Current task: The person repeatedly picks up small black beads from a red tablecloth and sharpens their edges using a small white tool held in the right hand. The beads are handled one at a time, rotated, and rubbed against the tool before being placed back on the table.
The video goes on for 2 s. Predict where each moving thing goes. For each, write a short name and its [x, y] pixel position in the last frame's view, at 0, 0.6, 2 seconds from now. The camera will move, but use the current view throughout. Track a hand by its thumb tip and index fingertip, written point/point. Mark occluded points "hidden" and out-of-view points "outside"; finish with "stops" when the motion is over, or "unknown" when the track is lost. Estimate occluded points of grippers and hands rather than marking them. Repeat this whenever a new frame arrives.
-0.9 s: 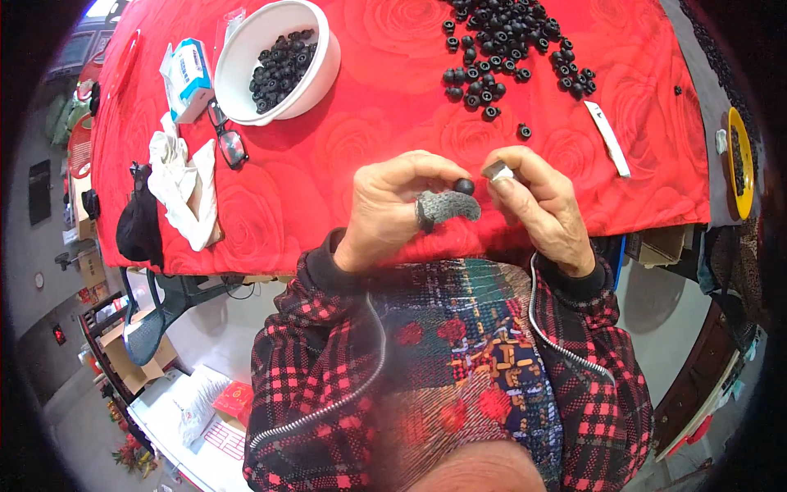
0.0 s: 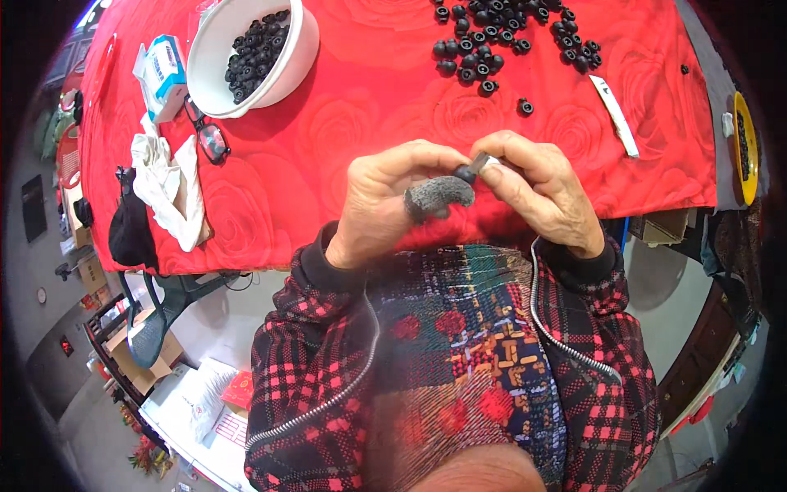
left hand: [455, 188]/[462, 159] [446, 171]/[462, 152] [448, 166]/[463, 154]
right hand: [489, 171]/[476, 165] [482, 155]/[472, 154] [482, 157]/[473, 156]

